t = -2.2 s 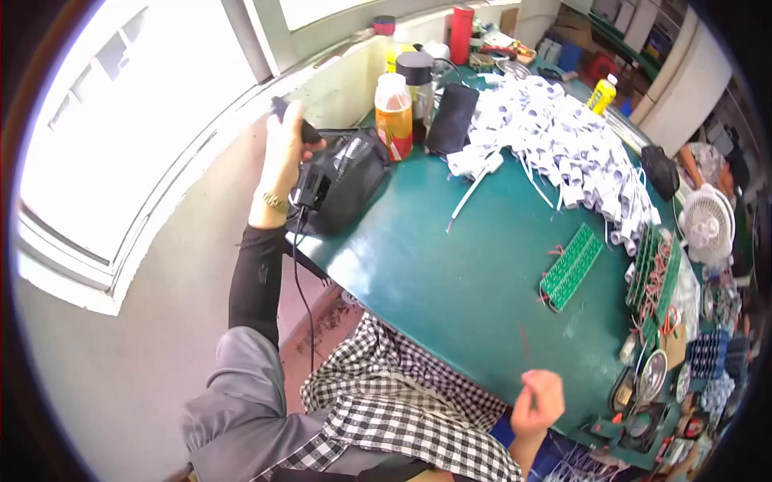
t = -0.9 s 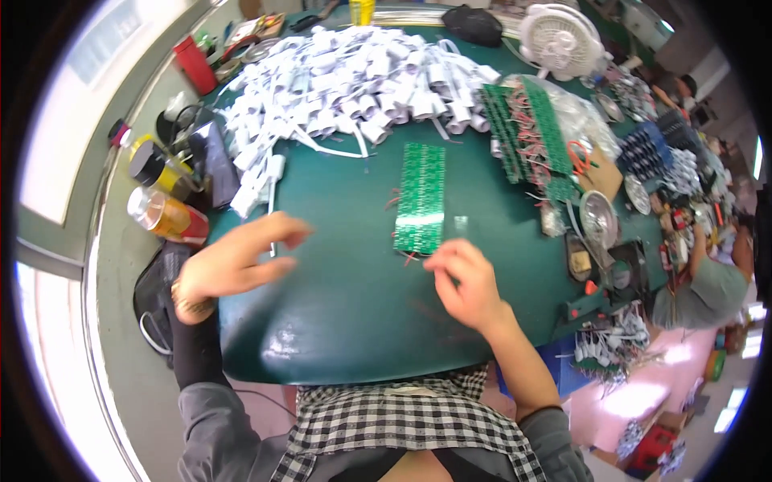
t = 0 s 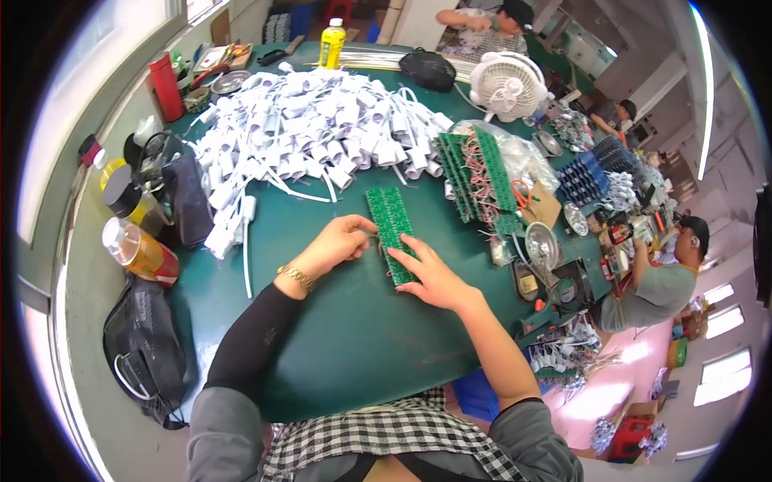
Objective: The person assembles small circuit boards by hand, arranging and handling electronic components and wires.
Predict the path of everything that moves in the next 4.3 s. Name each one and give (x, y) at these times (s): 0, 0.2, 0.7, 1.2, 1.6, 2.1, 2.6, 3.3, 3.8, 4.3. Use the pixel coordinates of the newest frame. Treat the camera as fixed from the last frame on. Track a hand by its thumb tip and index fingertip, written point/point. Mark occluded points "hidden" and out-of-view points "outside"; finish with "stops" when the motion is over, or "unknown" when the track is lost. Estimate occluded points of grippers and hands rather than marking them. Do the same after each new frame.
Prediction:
wide green circuit board strip: (393, 234) (397, 235) (435, 242) stops
green circuit board with wires: (492, 172) (492, 172) (485, 171) (529, 169) (469, 206) (377, 197) (391, 213) (364, 190) (362, 211) (354, 221)
left hand: (365, 238)/(375, 232) (371, 244)/(375, 227) (391, 284)/(407, 247) (392, 278)/(411, 246) (391, 244)/(411, 207) (371, 224)/(382, 204) (383, 225)/(391, 204) (364, 207)/(357, 196) (366, 223)/(362, 212) (360, 214)/(359, 211)
right hand: (399, 291)/(390, 250) (415, 292)/(401, 260) (483, 160)/(494, 160) (550, 154)/(552, 162) (503, 190)/(495, 193) (413, 253)/(446, 215) (411, 227)/(399, 204) (380, 202)/(389, 196) (378, 218)/(386, 211) (372, 225)/(377, 219)

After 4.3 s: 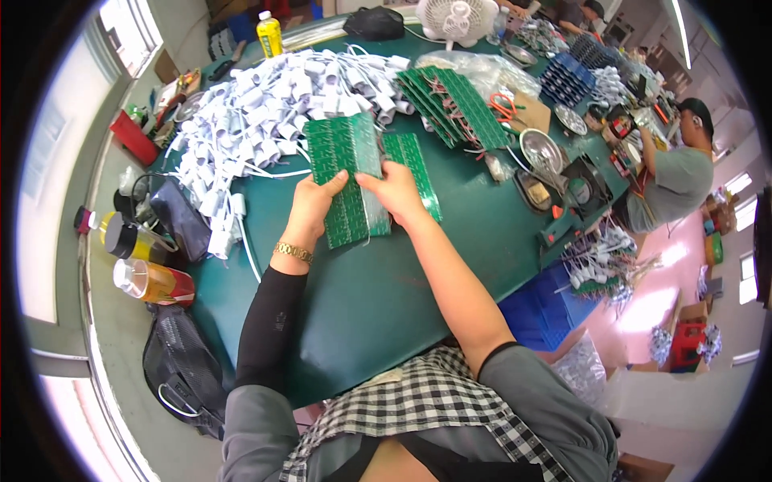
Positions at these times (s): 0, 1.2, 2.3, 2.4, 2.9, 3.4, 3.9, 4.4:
green circuit board with wires: (338, 178) (266, 156) (331, 160) (328, 162) (298, 157) (286, 172) (238, 169) (299, 183)
green circuit board strip with wires: hidden hidden hidden hidden hidden (307, 166) (359, 214) (358, 222)
green circuit board strip with wires: (370, 174) (389, 193) hidden hidden (386, 193) stops
left hand: (340, 169)/(340, 167) (259, 136)/(274, 143) (337, 160)/(343, 143) (335, 160)/(337, 145) (304, 155)/(302, 150) (291, 143)/(299, 138) (229, 135)/(248, 129) (295, 146)/(322, 145)
right hand: (357, 177)/(362, 171) (383, 201)/(384, 190) (346, 173)/(345, 147) (339, 173)/(340, 151) (315, 162)/(320, 157) (310, 158)/(315, 153) (358, 184)/(367, 165) (323, 114)/(317, 114)

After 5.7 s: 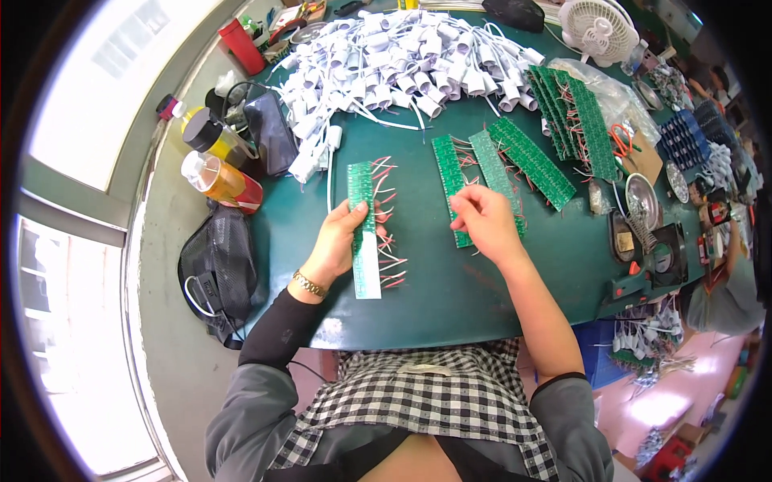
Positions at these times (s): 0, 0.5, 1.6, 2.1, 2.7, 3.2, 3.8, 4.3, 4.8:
green circuit board with wires: (363, 229) (376, 220) (391, 261) stops
green circuit board strip with wires: (452, 189) (452, 195) (452, 187) (439, 170) (428, 185) (393, 173) (366, 162) (411, 172) (399, 188)
left hand: (364, 203)/(376, 203) (372, 211)/(329, 172) (455, 199)/(451, 176) (437, 184)/(439, 171) (424, 169)/(441, 165) (397, 164)/(422, 175) (369, 145)/(392, 167) (426, 186)/(403, 186) (419, 168)/(409, 181)
right hand: (452, 203)/(453, 208) (465, 207)/(481, 192) (459, 197)/(456, 192) (516, 164)/(508, 158) (450, 162)/(459, 163) (522, 119)/(520, 95) (508, 160)/(516, 167) (474, 162)/(464, 170) (480, 164)/(487, 124)

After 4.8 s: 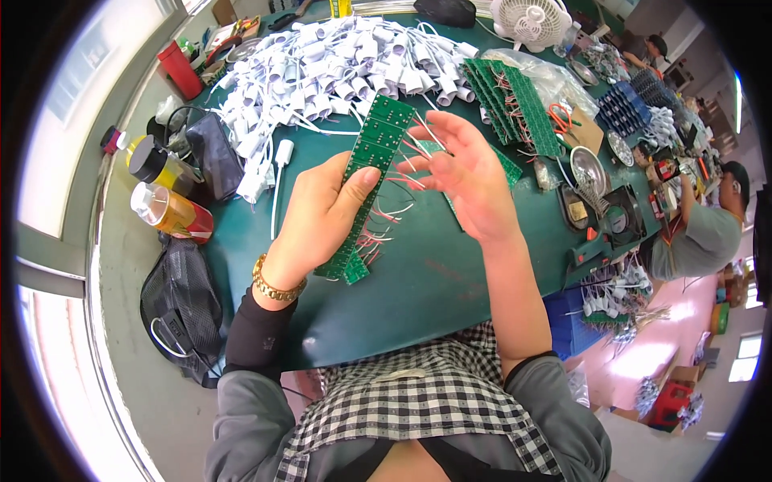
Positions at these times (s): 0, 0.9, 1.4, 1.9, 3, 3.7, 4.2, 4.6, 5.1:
green circuit board strip with wires: (365, 184) (349, 175) (362, 178) (365, 181) (354, 184) (356, 181) (335, 177) (340, 180) (310, 189)
left hand: (375, 167)/(365, 183) (357, 158)/(366, 166) (375, 162)/(376, 173) (377, 163)/(379, 172) (358, 151)/(366, 170) (361, 155)/(370, 160) (337, 144)/(347, 159) (334, 143)/(354, 161) (285, 142)/(325, 153)
right hand: (435, 155)/(436, 117) (434, 166)/(432, 157) (476, 157)/(467, 160) (393, 200)/(392, 195) (394, 205)/(394, 196) (388, 211)/(391, 203) (392, 234)/(371, 196) (367, 235)/(365, 230) (405, 245)/(414, 245)

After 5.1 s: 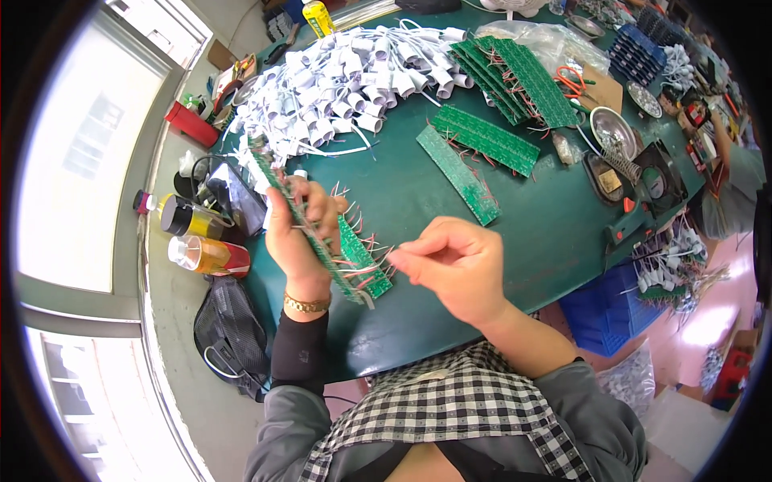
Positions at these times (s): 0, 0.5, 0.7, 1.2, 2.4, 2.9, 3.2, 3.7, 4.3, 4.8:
green circuit board strip with wires: (305, 223) (293, 226) (291, 224) (298, 218) (282, 221) (324, 216) (357, 231) (312, 227) stops
green circuit board strip with wires: (458, 175) (458, 175) (458, 175) (458, 175) (458, 175) (458, 175) (458, 175) (452, 168) (425, 220) (391, 191)
left hand: (269, 188)/(308, 189) (270, 201)/(290, 208) (268, 203)/(296, 210) (311, 173)/(343, 194) (295, 171)/(322, 185) (357, 178)/(354, 171) (369, 214)/(335, 202) (380, 234)/(357, 196) (391, 225)/(393, 193) (397, 233)/(382, 223)
right hand: (396, 262)/(404, 260) (338, 257)/(329, 238) (330, 254)/(327, 248) (368, 253)/(383, 242) (418, 250)/(415, 242) (409, 231)/(403, 232) (413, 243)/(408, 245) (462, 184)/(470, 154) (433, 232)/(416, 197) (369, 211)/(386, 160)

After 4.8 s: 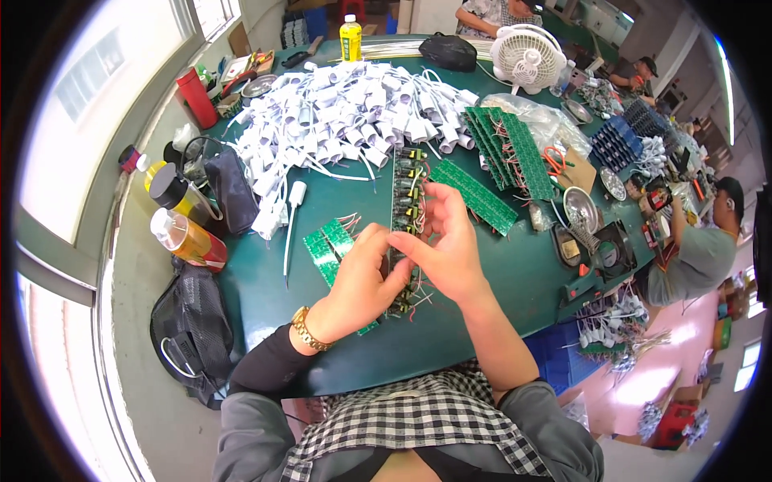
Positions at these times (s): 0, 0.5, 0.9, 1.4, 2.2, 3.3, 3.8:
green circuit board strip with wires: (408, 223) (385, 260) (389, 256) (394, 248) (403, 275) (405, 258) (412, 273)
left hand: (407, 261)/(396, 250) (377, 220)/(395, 227) (395, 238)/(397, 245) (403, 247)/(400, 241) (401, 247)/(412, 240) (404, 264)/(396, 262) (415, 265)/(410, 261)
right hand: (393, 236)/(412, 196) (391, 240)/(392, 216) (408, 243)/(403, 235) (408, 257)/(405, 259) (470, 284)/(471, 285) (434, 247)/(421, 248) (457, 260)/(441, 256)

